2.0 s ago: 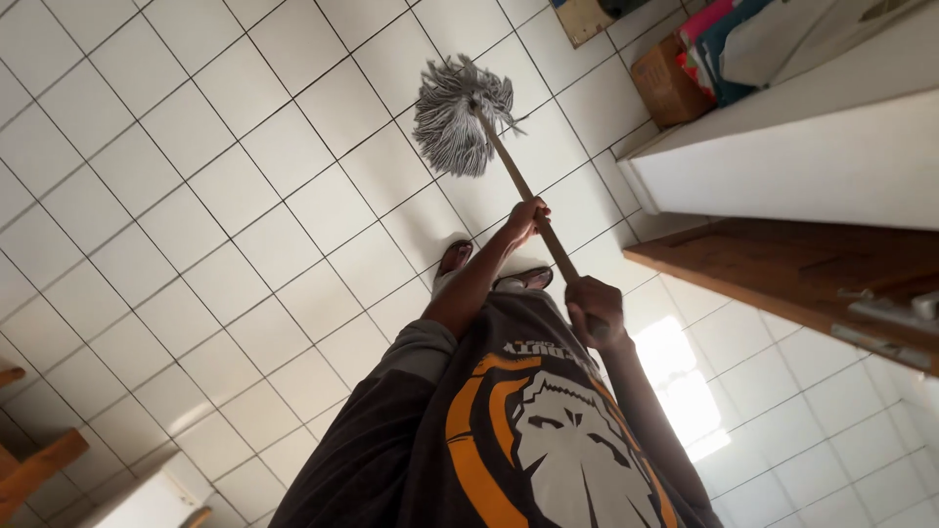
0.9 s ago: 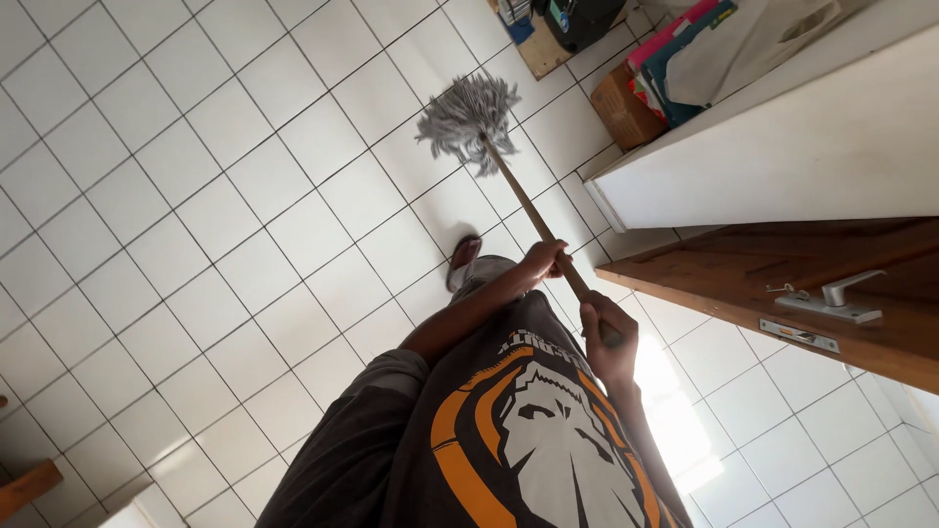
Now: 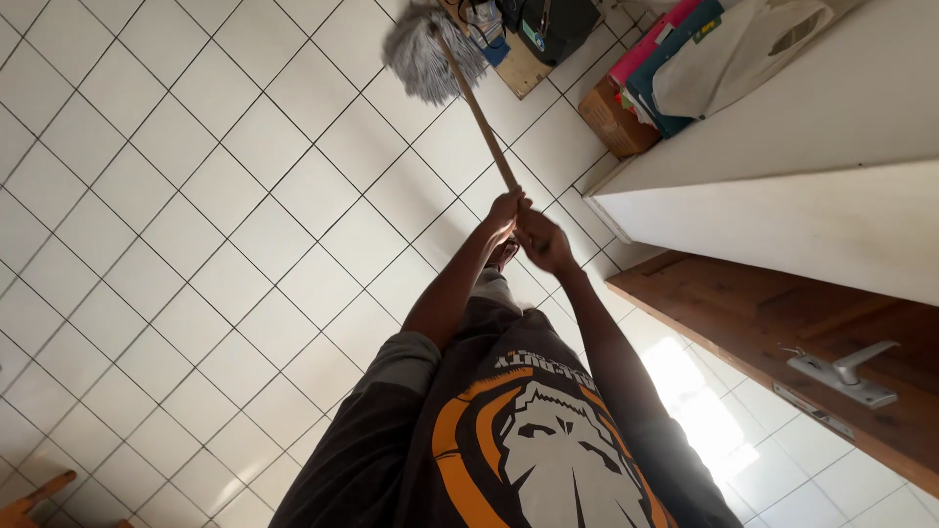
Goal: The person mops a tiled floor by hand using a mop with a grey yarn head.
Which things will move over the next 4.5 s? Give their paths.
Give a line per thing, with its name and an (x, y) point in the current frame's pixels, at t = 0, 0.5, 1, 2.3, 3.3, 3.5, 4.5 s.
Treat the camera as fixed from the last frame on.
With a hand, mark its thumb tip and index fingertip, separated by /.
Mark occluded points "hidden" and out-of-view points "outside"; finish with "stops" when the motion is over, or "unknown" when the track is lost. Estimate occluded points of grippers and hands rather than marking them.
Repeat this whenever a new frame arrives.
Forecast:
mop with grey yarn head and wooden handle: (484, 126) (430, 290) (446, 443) (420, 391) (555, 328) (584, 330) (512, 299)
left hand: (521, 179)/(531, 192) (489, 300)/(499, 317) (490, 403)/(493, 408) (484, 387)/(472, 381) (594, 335)/(595, 332) (621, 343)/(616, 347) (567, 335)/(563, 335)
right hand: (516, 232)/(517, 228) (544, 405)/(543, 408) outside (570, 458)/(557, 465) (631, 481)/(624, 479) (659, 466)/(647, 463) (687, 423)/(666, 435)

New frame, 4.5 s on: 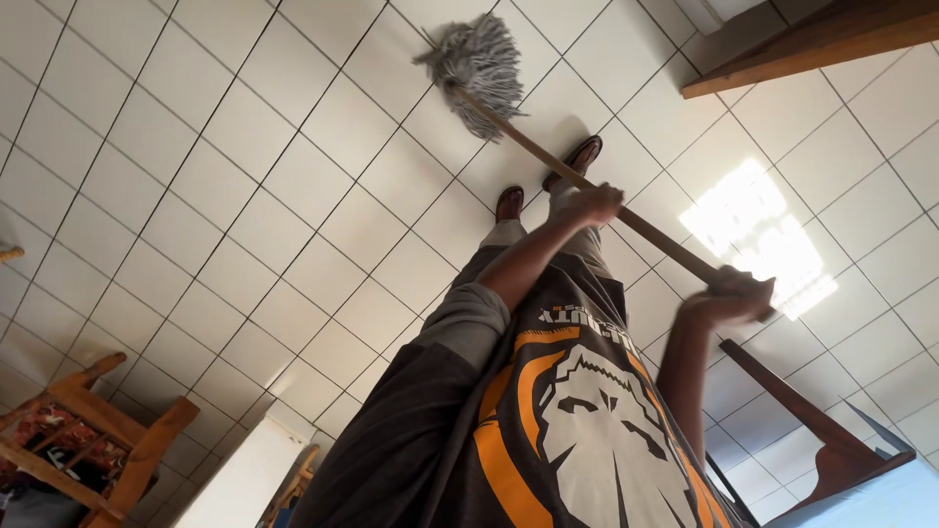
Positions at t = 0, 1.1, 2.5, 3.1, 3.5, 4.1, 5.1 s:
mop with grey yarn head and wooden handle: (555, 164) (528, 231) (510, 272) (434, 319) (488, 338) (573, 351) (378, 327)
left hand: (617, 202)/(611, 203) (584, 216)/(587, 215) (588, 312)/(588, 301) (513, 291)/(512, 288) (571, 302)/(570, 301) (652, 342)/(659, 345) (491, 337)/(489, 326)
right hand: (770, 284)/(743, 299) (642, 374)/(632, 378) (719, 416)/(696, 420) (544, 457)/(539, 455) (558, 523)/(562, 524) (785, 465)/(780, 496) (525, 383)/(517, 387)

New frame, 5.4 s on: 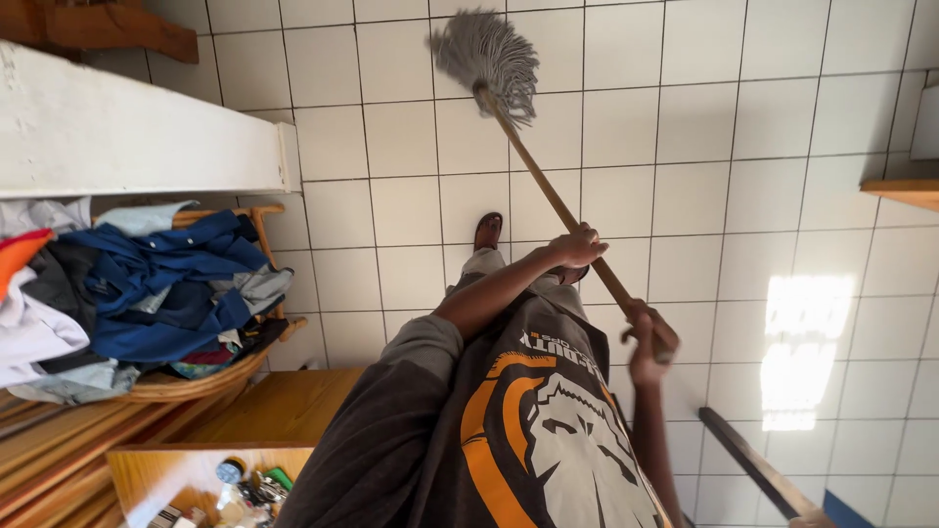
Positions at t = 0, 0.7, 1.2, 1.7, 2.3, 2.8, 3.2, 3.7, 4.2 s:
mop with grey yarn head and wooden handle: (537, 175) (569, 220) (609, 138) (627, 165) (692, 147) (667, 166) (652, 254) (570, 203) (495, 131)
left hand: (605, 246)/(593, 245) (601, 274)/(605, 264) (597, 225)/(610, 226) (607, 262)/(619, 235) (669, 207)/(678, 203) (674, 262)/(647, 282) (708, 325)/(661, 336) (622, 281)/(593, 291) (559, 208)/(545, 211)
right hand: (643, 315)/(631, 310) (599, 357)/(589, 369) (565, 263)/(567, 264) (574, 280)/(573, 291) (650, 226)/(655, 226) (618, 292)/(621, 305) (746, 439)/(723, 436) (670, 373)/(655, 373) (583, 260)/(578, 273)

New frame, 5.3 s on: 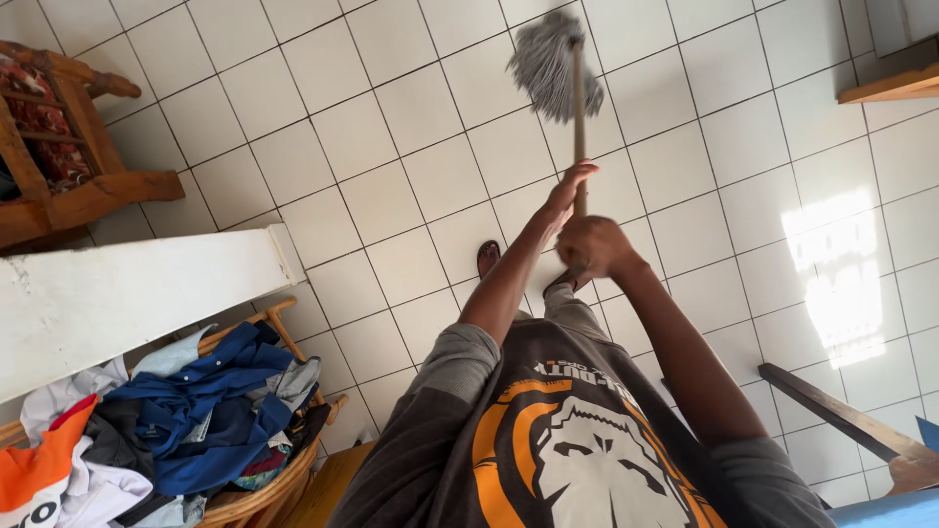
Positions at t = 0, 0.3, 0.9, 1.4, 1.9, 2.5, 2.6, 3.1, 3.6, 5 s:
mop with grey yarn head and wooden handle: (580, 125) (590, 119) (625, 230) (569, 220) (519, 192) (552, 266) (563, 281) (560, 282) (472, 204) (488, 309)
left hand: (590, 172)/(592, 162) (621, 199)/(627, 210) (697, 279)/(670, 300) (630, 285)/(642, 279) (582, 264)/(572, 254) (609, 308)/(601, 303) (618, 316)/(606, 317) (634, 327)/(609, 344) (535, 258)/(527, 267) (553, 324)/(549, 331)
right hand: (566, 259)/(570, 257) (582, 242)/(583, 239) (770, 371)/(753, 372) (719, 375)/(690, 376) (597, 308)/(587, 302) (644, 427)/(650, 425) (695, 442)/(684, 446) (753, 439)/(727, 455) (608, 347)/(589, 361) (611, 414)/(593, 432)

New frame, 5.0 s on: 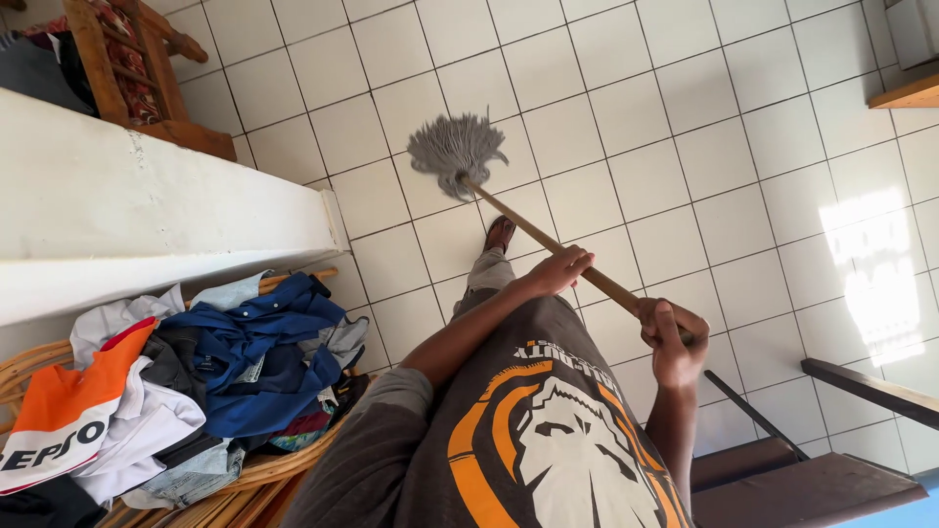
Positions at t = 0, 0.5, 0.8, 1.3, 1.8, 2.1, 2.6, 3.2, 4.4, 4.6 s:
mop with grey yarn head and wooden handle: (531, 230) (522, 246) (508, 239) (505, 213) (499, 172) (487, 129) (515, 104) (537, 173) (417, 146) (394, 132)
left hand: (590, 258)/(583, 270) (559, 254)/(544, 265) (551, 259)/(550, 269) (556, 236)/(548, 244) (541, 222)/(545, 229) (511, 174)/(512, 185) (536, 193)/(524, 177) (578, 223)/(577, 227) (468, 187)/(463, 186) (451, 173)/(448, 177)
right hand: (664, 303)/(645, 324) (599, 315)/(594, 327) (608, 304)/(595, 317) (675, 253)/(650, 271) (551, 261)/(552, 295) (459, 255)/(470, 259) (495, 192)/(496, 207) (593, 286)/(572, 288) (533, 256)/(520, 257) (496, 215)/(486, 230)

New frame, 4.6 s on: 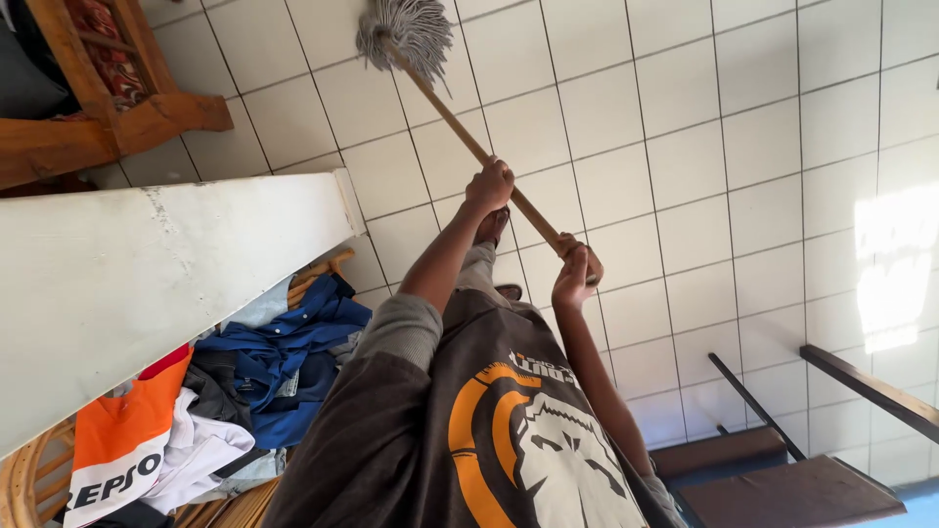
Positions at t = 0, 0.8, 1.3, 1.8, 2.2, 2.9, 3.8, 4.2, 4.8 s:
mop with grey yarn head and wooden handle: (458, 129) (527, 251) (519, 224) (545, 195) (558, 257) (527, 286) (322, 155) (363, 176) (370, 154)
left hand: (511, 173)/(505, 174) (575, 275)/(578, 263) (546, 239)/(549, 233) (574, 261)/(576, 264) (605, 283)/(590, 288) (592, 307)/(566, 325) (400, 173)/(398, 172) (452, 192)/(447, 191) (436, 182)/(435, 166)
right hand: (581, 246)/(568, 262) (626, 419)/(623, 435) (509, 376)/(523, 382) (545, 329)/(545, 335) (629, 415)/(615, 408) (702, 451)/(673, 458) (458, 171)/(462, 196) (506, 218)/(511, 245) (419, 279)/(443, 289)

